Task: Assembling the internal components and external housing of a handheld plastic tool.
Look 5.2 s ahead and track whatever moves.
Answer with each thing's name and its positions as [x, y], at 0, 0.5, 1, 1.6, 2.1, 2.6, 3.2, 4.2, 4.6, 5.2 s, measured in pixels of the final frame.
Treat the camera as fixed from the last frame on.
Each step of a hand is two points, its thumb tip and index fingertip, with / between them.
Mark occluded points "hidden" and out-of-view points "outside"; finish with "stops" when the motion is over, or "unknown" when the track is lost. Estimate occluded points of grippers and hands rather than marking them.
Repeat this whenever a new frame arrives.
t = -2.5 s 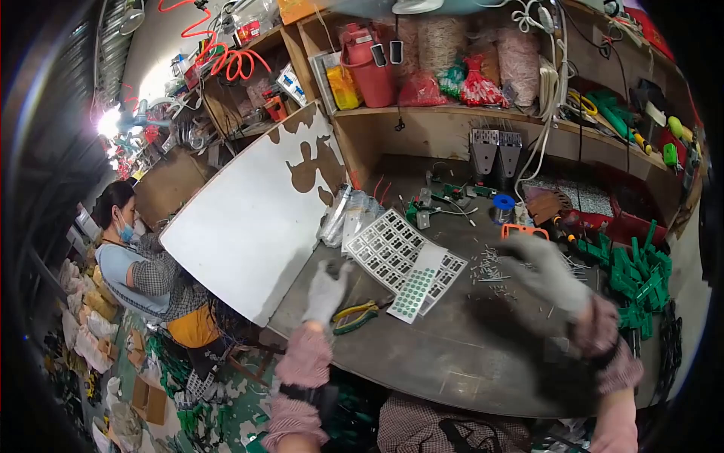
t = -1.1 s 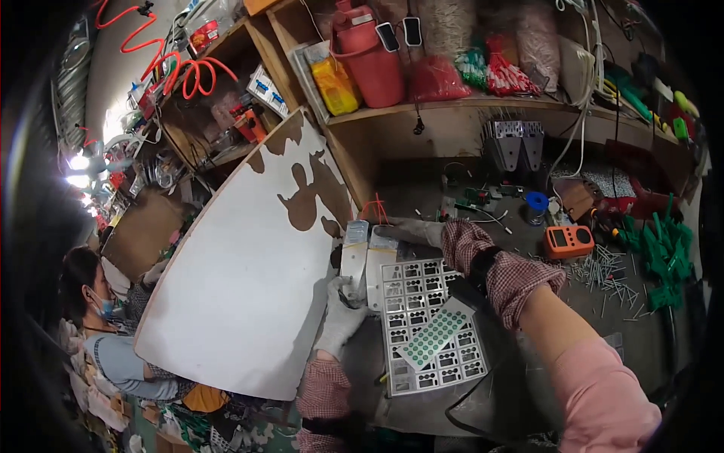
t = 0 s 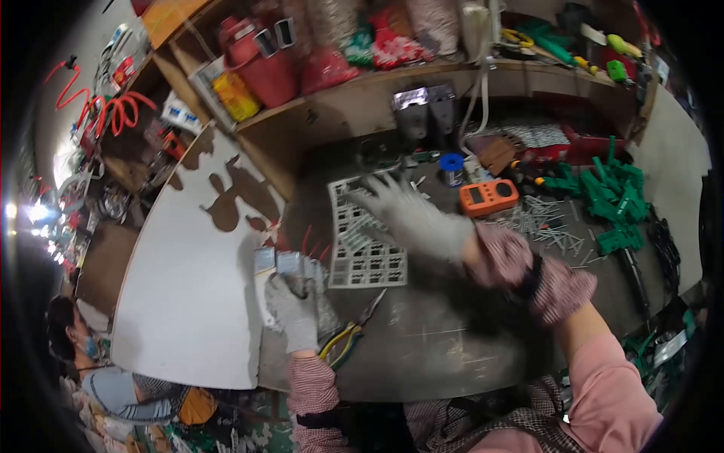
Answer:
sheet of black and white panel labels: [366, 240] [376, 225] stops
strip of green dot stickers: [362, 233] [399, 229] stops
bubble-wrapped heating plate with red wires: [291, 281] [477, 309] [488, 339] [483, 339] [480, 340] [465, 350] [508, 345] stops
black spacer ring: hidden hidden [541, 176] [568, 297] [545, 335] [532, 337] [549, 326] [549, 326] [542, 329] [532, 334]
green plastic tool housing half: hidden [590, 179] [590, 179] [575, 178] [566, 177] [566, 299] [554, 323] [553, 343] [560, 339] [560, 333]
left hand: [309, 288]/[279, 274] [455, 330]/[463, 292] [535, 334]/[539, 312] [544, 328]/[545, 318] [541, 347]/[540, 312] [526, 358]/[523, 318] [529, 256]/[533, 243] [564, 323]/[572, 311] [552, 341]/[562, 326] [549, 349]/[568, 297]
right hand: [379, 234]/[359, 201] [546, 288]/[542, 276] [525, 188]/[523, 183] [562, 309]/[562, 300] [562, 190]/[558, 175] [584, 296]/[581, 285] [583, 276]/[581, 263] [572, 358]/[566, 347] [574, 361]/[569, 350] [574, 341]/[574, 323]

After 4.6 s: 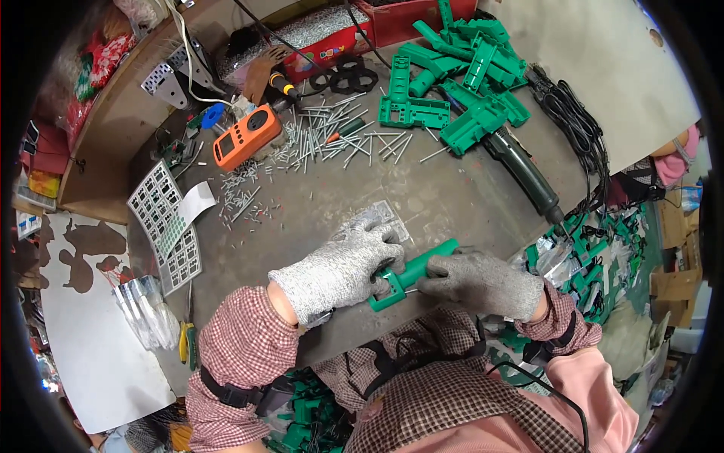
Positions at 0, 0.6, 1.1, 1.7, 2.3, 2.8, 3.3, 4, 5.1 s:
bubble-wrapped heating plate with red wires: [314, 312] [314, 312] [266, 332] [263, 327] [262, 328] [260, 326] [260, 324] [255, 324] [241, 342]
green plastic tool housing half: [403, 280] [390, 278] [361, 251] [354, 263] [353, 263] [340, 268] [344, 267] [343, 260] [332, 269]
dark electric screwdriver: [525, 176] [525, 176] [525, 176] [520, 158] [468, 117] [450, 201] [449, 200] [465, 212] [494, 178]
left hand: [384, 290]/[395, 265] [383, 301]/[380, 229] [345, 311]/[318, 272] [352, 311]/[319, 274] [353, 309]/[320, 273] [349, 314]/[318, 278] [351, 315]/[319, 277] [328, 322]/[321, 285] [308, 324]/[297, 288]
right hand: [443, 300]/[428, 288] [428, 278]/[412, 259] [395, 275]/[377, 235] [507, 165]/[524, 144] [496, 93]/[469, 87] [485, 169]/[470, 151] [489, 163]/[469, 149] [514, 175]/[486, 165] [520, 161]/[479, 137]

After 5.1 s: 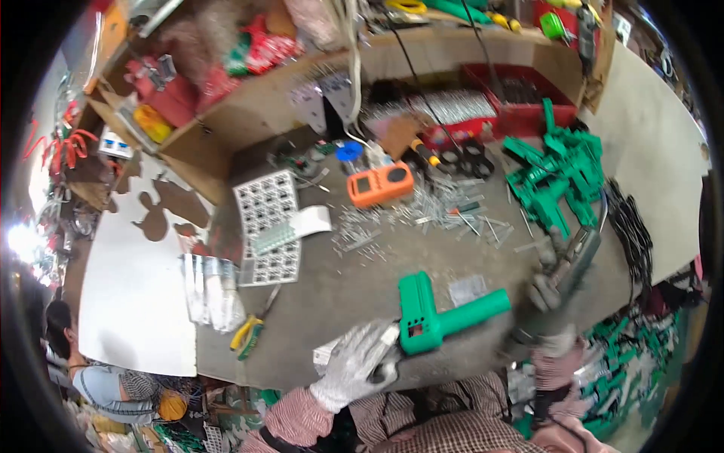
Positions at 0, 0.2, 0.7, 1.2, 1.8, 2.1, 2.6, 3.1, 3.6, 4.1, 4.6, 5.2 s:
bubble-wrapped heating plate with red wires: [335, 354] [385, 352] [347, 356] [347, 356] [347, 356] [351, 345] [342, 340] [362, 345] [358, 349] stops
green plastic tool housing half: [432, 317] [443, 330] [439, 347] [439, 347] [444, 345] [451, 333] [438, 344] [438, 351] [437, 356] stops
dark electric screwdriver: [562, 275] [571, 263] stops
short white wire with connector: hidden hidden [249, 147] [397, 246] [441, 327] [471, 311] [432, 337] [420, 341] [417, 341] [416, 341] [414, 342] hidden
left hand: [383, 358]/[393, 324] [388, 335]/[402, 311] [253, 146]/[259, 148] [394, 261]/[403, 235] [423, 343]/[427, 325] [429, 353]/[441, 312] [402, 342]/[386, 302] [387, 359]/[386, 323] [373, 356]/[376, 324] stops
right hand: [586, 265]/[563, 242] [549, 282]/[545, 242] [532, 261]/[530, 232] [385, 309]/[362, 232] [469, 345]/[454, 316] [499, 316]/[491, 305] [467, 334]/[458, 323] [440, 340]/[433, 331] [434, 342]/[427, 330] [433, 341]/[428, 332] [437, 342]/[432, 334] [432, 345]/[431, 340]

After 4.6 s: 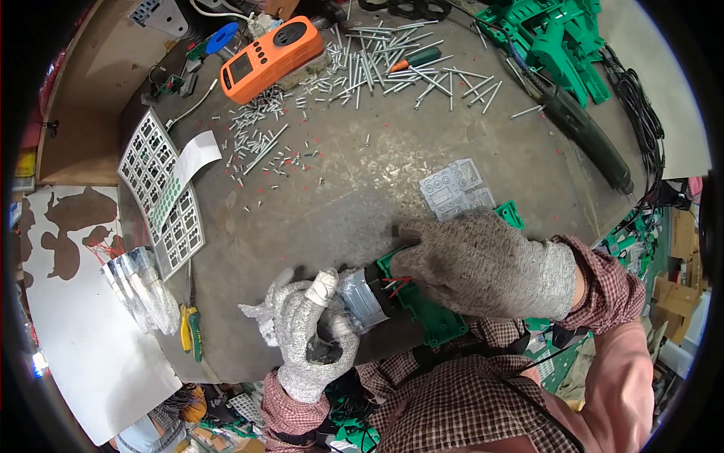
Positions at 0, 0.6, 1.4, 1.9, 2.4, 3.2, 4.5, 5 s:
bubble-wrapped heating plate with red wires: [313, 314] [313, 313] [281, 328] [282, 332] [278, 333] [306, 319] [287, 320] [269, 324]
black spacer ring: [380, 290] [380, 290] hidden hidden hidden [385, 285] hidden [365, 296]
green plastic tool housing half: [429, 302] [427, 305] [434, 301] [436, 291] [432, 282] [431, 283] [447, 275] [416, 279]
short white wire with connector: [390, 281] hidden hidden [428, 278] [417, 283] [399, 290] hidden hidden
bundled black power cord: hidden hidden hidden hidden hidden hidden [635, 101] [522, 96]
left hand: [338, 315]/[324, 274] [331, 315]/[328, 274] [421, 309]/[367, 232] [411, 288]/[399, 214] [421, 314]/[385, 252] [426, 348]/[424, 341] [386, 326]/[379, 274] [361, 328]/[341, 279]
right hand: [425, 282]/[414, 268] [419, 287]/[416, 277] [400, 291]/[371, 244] [461, 272]/[454, 230] [427, 266]/[417, 231] [430, 283]/[416, 243] [642, 125]/[644, 113] [510, 75]/[499, 42]

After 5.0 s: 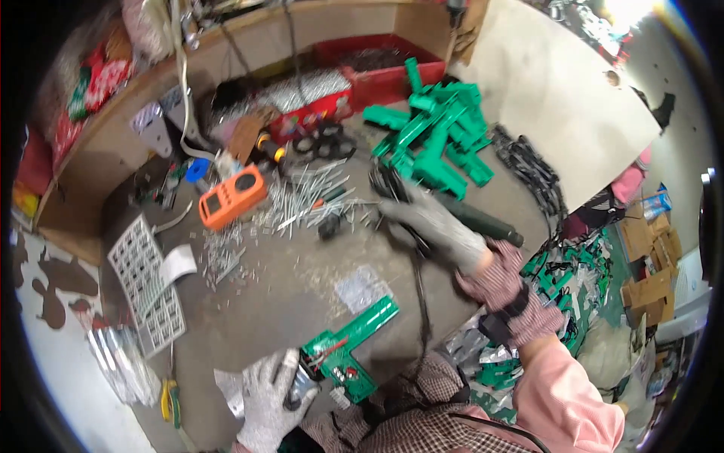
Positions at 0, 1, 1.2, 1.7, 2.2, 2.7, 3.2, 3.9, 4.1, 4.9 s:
bubble-wrapped heating plate with red wires: [240, 388] [286, 380] stops
green plastic tool housing half: [345, 351] [343, 372] stops
bundled black power cord: [402, 210] [370, 205] [358, 206] [363, 203] [368, 203] stops
left hand: [312, 394]/[291, 355] [289, 340]/[252, 306] [288, 342]/[248, 306] [295, 349]/[242, 315] [284, 349]/[245, 323] [278, 368]/[269, 352] [284, 368]/[276, 337] [294, 357]/[286, 360] [288, 357]/[282, 351] [290, 351]/[280, 346]
right hand: [389, 198]/[384, 173] [309, 326]/[302, 317] [312, 337]/[300, 330] [304, 338]/[298, 330] [300, 351]/[288, 340] [304, 358]/[301, 344] [305, 357]/[301, 347] [301, 348]/[299, 336] [302, 348]/[300, 337] [306, 352]/[302, 341]

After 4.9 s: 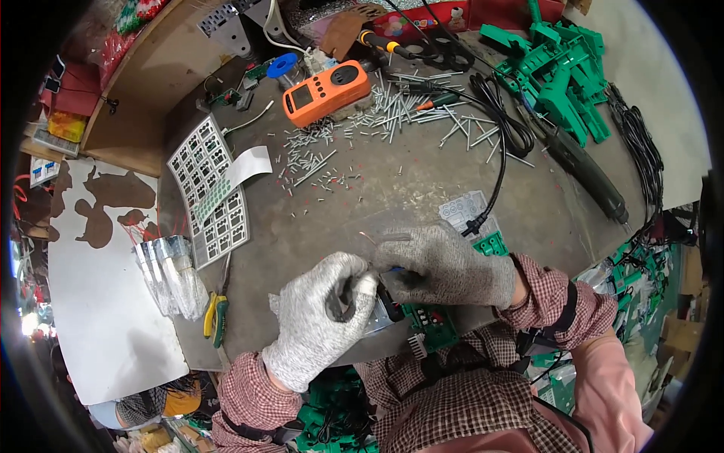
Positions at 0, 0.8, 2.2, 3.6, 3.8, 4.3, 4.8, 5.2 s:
green plastic tool housing half: [431, 318] [431, 318] [431, 318] [431, 318] [431, 318] [428, 287] stops
dark electric screwdriver: [586, 176] [586, 176] [586, 176] [586, 176] [586, 176] [605, 151] [546, 272] [514, 301]
bundled black power cord: [503, 120] [504, 120] [503, 122] [495, 130] [497, 128] [479, 135] [472, 144] [480, 139]
left hand: [372, 279]/[362, 272] [372, 280]/[354, 284] [353, 280]/[351, 281] [413, 324]/[418, 282] [404, 320]/[405, 281] [406, 322]/[428, 278] [412, 324]/[428, 271] [414, 328]/[420, 284]
right hand: [390, 284]/[388, 269] [390, 286]/[391, 273] [394, 305]/[389, 292] [437, 325]/[426, 307] [439, 322]/[427, 302] [612, 171]/[599, 144] [640, 228]/[541, 224] [617, 277]/[474, 259]

